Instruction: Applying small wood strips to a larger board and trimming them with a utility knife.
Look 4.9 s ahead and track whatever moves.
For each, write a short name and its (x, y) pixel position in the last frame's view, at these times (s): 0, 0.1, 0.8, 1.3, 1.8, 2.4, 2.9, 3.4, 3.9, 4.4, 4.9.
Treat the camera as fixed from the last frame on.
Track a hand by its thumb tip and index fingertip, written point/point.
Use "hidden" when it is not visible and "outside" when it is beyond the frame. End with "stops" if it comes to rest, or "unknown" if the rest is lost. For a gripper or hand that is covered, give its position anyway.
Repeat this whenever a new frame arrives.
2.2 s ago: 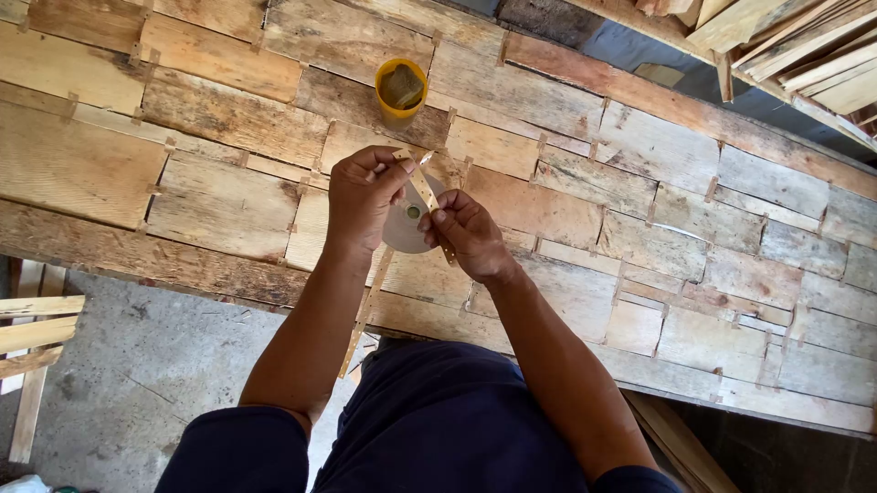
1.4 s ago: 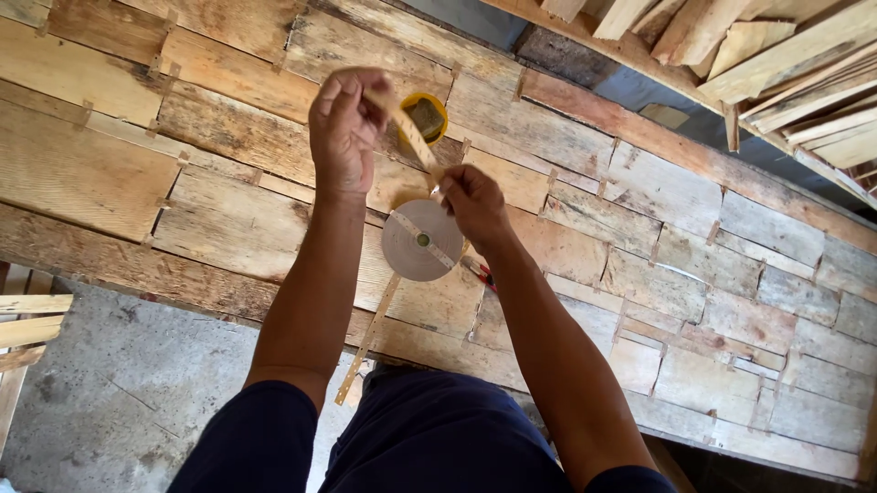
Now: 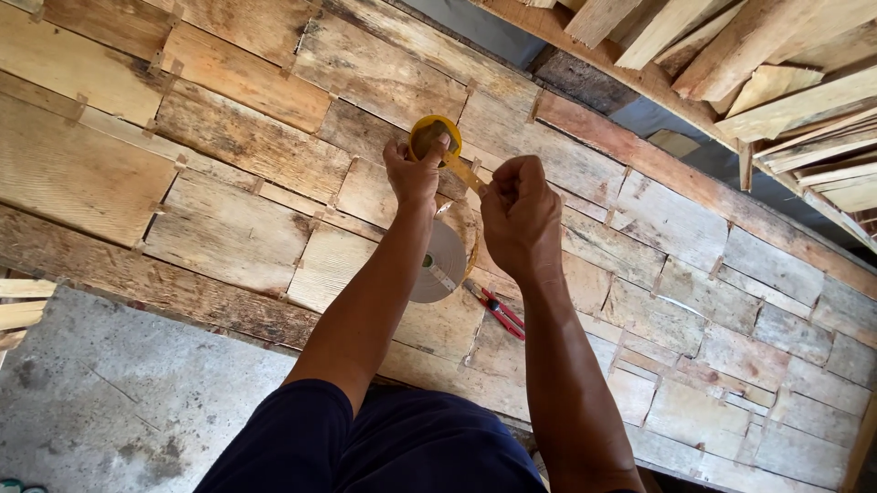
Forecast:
tan perforated paper tape strip: (462, 171) (462, 166) (436, 133) (448, 153) (502, 161) (444, 145) (411, 133) (406, 135) (382, 115) (408, 131) (388, 129)
left hand: (445, 135)/(392, 138) (445, 135)/(393, 139) (446, 134)/(397, 129) (444, 134)/(392, 137) (396, 145)/(393, 148) (416, 131)/(415, 135) (404, 124)/(407, 133) (388, 128)/(392, 138) (364, 98)/(358, 111) (387, 122)/(386, 128) (373, 124)/(375, 128)
right hand: (486, 185)/(504, 181) (480, 176)/(498, 171) (455, 151)/(471, 144) (478, 171)/(494, 165) (518, 169)/(539, 156) (507, 165)/(506, 146) (481, 163)/(494, 121) (429, 183)/(429, 130) (404, 168)/(450, 96) (447, 170)/(479, 104) (435, 193)/(426, 126)

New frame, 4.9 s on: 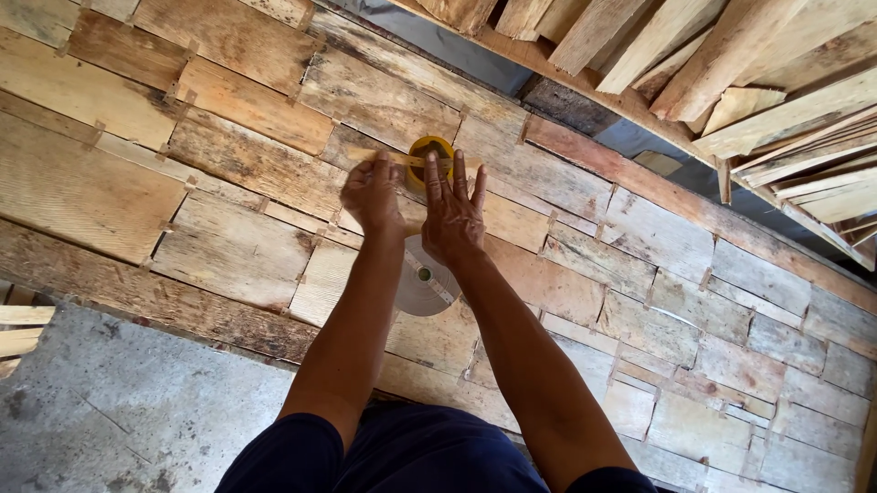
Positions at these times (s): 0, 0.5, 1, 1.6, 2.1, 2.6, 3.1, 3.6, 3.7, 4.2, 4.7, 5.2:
tan perforated paper tape strip: (397, 157) (237, 186) (336, 288) (361, 345) (459, 411) (505, 479) (508, 476) (594, 475) (601, 486) outside outside outside
red utility knife: (503, 324) (503, 324) (503, 324) (541, 339) (654, 473) outside outside outside outside outside outside outside
left hand: (383, 154)/(384, 157) (252, 185)/(237, 200) (333, 281)/(324, 275) (363, 344)/(360, 343) (462, 403)/(456, 398) (510, 458)/(505, 454) (510, 458)/(506, 454) (597, 471)/(594, 470) (607, 480)/(602, 479) outside outside outside
right hand: (441, 215)/(432, 154) (450, 245)/(455, 194) (519, 338)/(540, 314) (534, 339)/(539, 331) (598, 439)/(602, 447) (659, 466)/(660, 461) (652, 466)/(650, 454) (632, 491)/(630, 482) outside/(631, 484) outside outside outside

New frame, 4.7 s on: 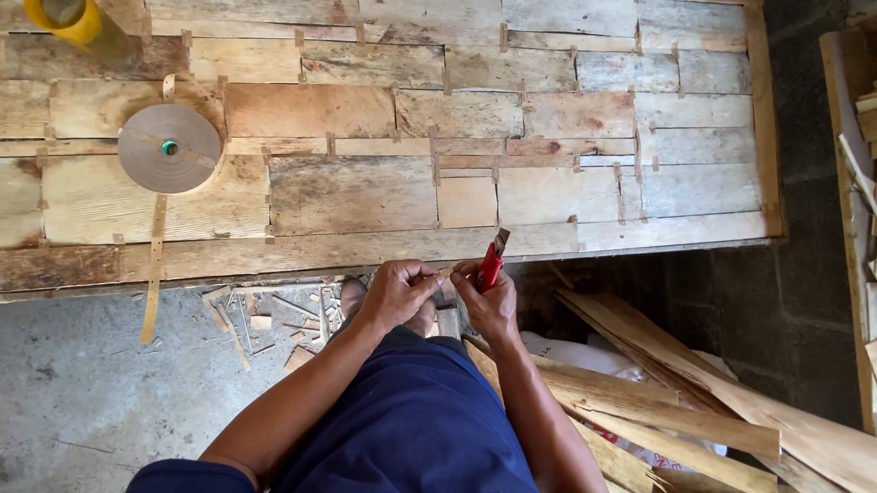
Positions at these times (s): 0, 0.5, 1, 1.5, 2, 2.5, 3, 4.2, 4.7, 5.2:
tan perforated paper tape strip: (444, 273) (409, 266) (364, 263) (350, 263) (379, 209) (437, 184) (454, 163) (444, 96) (436, 90) (437, 90)
red utility knife: (492, 262) (455, 249) (406, 253) (389, 262) (421, 204) (468, 174) (489, 135) (455, 57) (436, 56) (426, 64)
left hand: (440, 280)/(439, 281) (405, 270)/(406, 273) (363, 266)/(360, 269) (364, 265)/(339, 273) (394, 216)/(364, 190) (436, 191)/(431, 188) (456, 164)/(454, 170) (446, 97)/(445, 112) (436, 88)/(442, 96) (435, 80)/(441, 96)
right hand: (455, 276)/(460, 270) (420, 266)/(425, 263) (377, 263)/(385, 260) (365, 262)/(373, 258) (404, 209)/(407, 202) (451, 178)/(455, 172) (476, 132)/(482, 126) (447, 72)/(455, 67) (439, 70)/(443, 64) (436, 75)/(439, 65)

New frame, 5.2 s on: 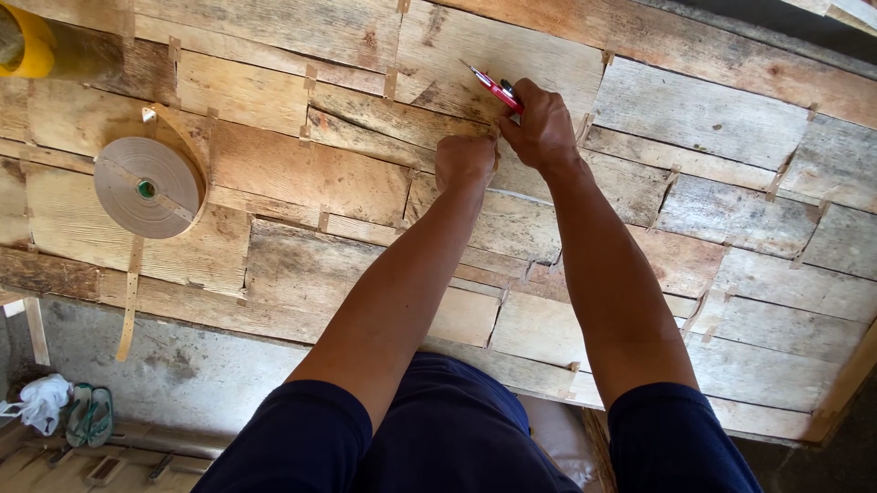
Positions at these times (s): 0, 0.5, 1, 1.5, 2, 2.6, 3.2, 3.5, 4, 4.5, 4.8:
tan perforated paper tape strip: (495, 144) (497, 142) (498, 143) (494, 145) (486, 179) (481, 184) (479, 186) (479, 186) (465, 181) (271, 234) (238, 282)
red utility knife: (499, 92) (499, 93) (519, 74) (508, 76) (514, 79) (526, 146) (525, 149) (523, 150) (539, 146) (572, 163) (566, 160)
left hand: (499, 127)/(495, 158) (494, 140)/(489, 159) (494, 141)/(488, 161) (489, 144)/(490, 170) (487, 144)/(489, 151) (487, 150)/(487, 150) (485, 151)/(485, 150) (486, 149)/(486, 149) (469, 142)/(470, 145) (261, 218)/(261, 215) (210, 270)/(217, 261)
right hand: (504, 117)/(515, 104) (502, 117)/(517, 102) (517, 106)/(529, 98) (503, 110)/(523, 100) (520, 95)/(527, 81) (537, 161)/(542, 136) (537, 164)/(541, 138) (532, 168)/(539, 140) (543, 158)/(547, 144) (527, 146)/(543, 139) (475, 112)/(504, 127)

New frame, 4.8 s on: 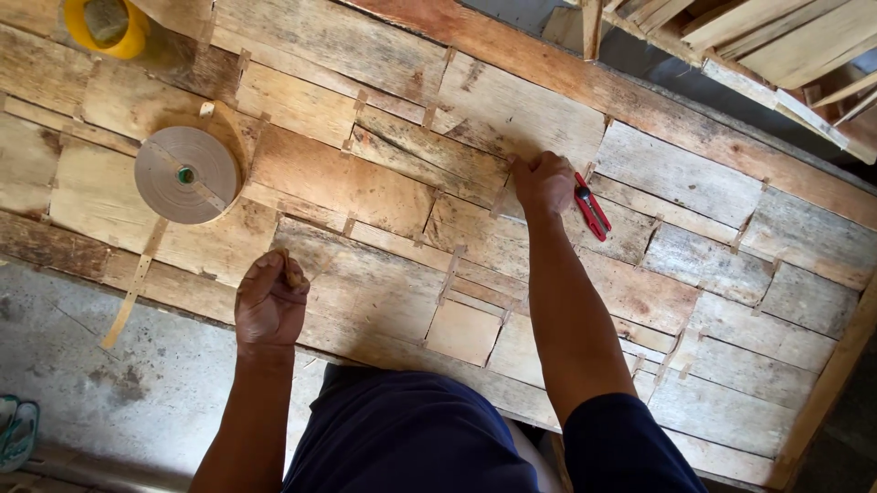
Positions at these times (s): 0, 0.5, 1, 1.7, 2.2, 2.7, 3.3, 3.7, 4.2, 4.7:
tan perforated paper tape strip: (293, 273) (313, 279) (318, 271) (320, 279) (346, 292) (351, 308) (370, 304) (265, 242) (330, 243) (330, 243)
red utility knife: (588, 204) (588, 204) (588, 204) (588, 204) (585, 187) (609, 165) (563, 151) (569, 152) (569, 155) (577, 157)
left hand: (271, 259)/(278, 251) (296, 264)/(303, 258) (304, 260)/(312, 253) (303, 266)/(310, 258) (333, 286)/(342, 280) (335, 296)/(344, 291) (347, 275)/(350, 272) (271, 232)/(273, 229) (398, 270)/(370, 239) (398, 268)/(374, 235)
right hand: (510, 155)/(532, 171) (505, 158)/(527, 170) (503, 163)/(527, 170) (501, 174)/(527, 172) (584, 204)/(605, 197) (586, 167)/(592, 166) (536, 164)/(543, 162) (541, 160)/(547, 160) (545, 165)/(552, 164) (549, 169)/(553, 167)

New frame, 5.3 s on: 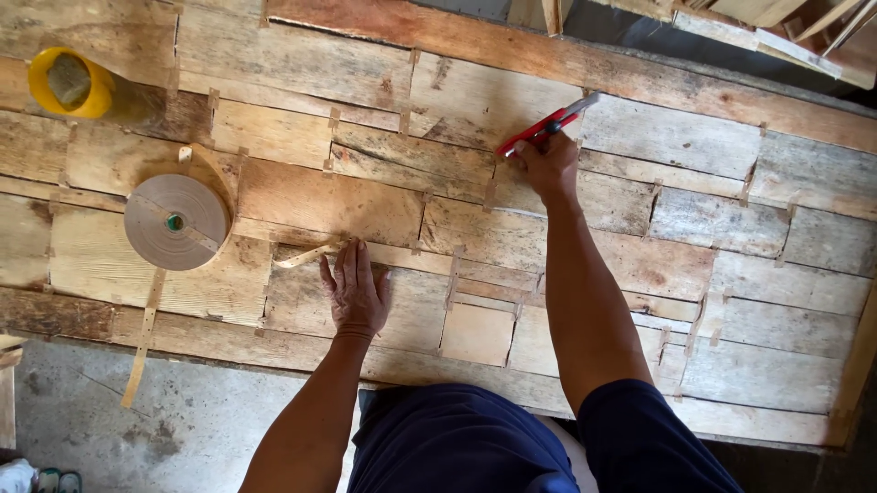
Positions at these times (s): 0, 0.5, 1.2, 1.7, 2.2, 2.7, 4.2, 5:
tan perforated paper tape strip: (308, 255) (308, 255) (308, 255) (308, 255) (308, 255) (308, 255) (308, 255) (356, 237)
red utility knife: (547, 126) (539, 117) (522, 152) (536, 145) (532, 155) (526, 145) (507, 229) (466, 269)
left hand: (389, 272)/(359, 240) (388, 268)/(360, 238) (389, 267)/(363, 236) (389, 267)/(362, 237) (390, 265)/(363, 234) (393, 264)/(365, 235) (390, 259)/(359, 231) (267, 251)/(317, 240)
right hand: (523, 137)/(527, 132) (512, 134)/(521, 133) (504, 176)/(508, 171) (511, 176)/(516, 170) (516, 169)/(520, 165) (508, 176)/(519, 168) (496, 254)/(510, 242) (379, 247)/(381, 235)

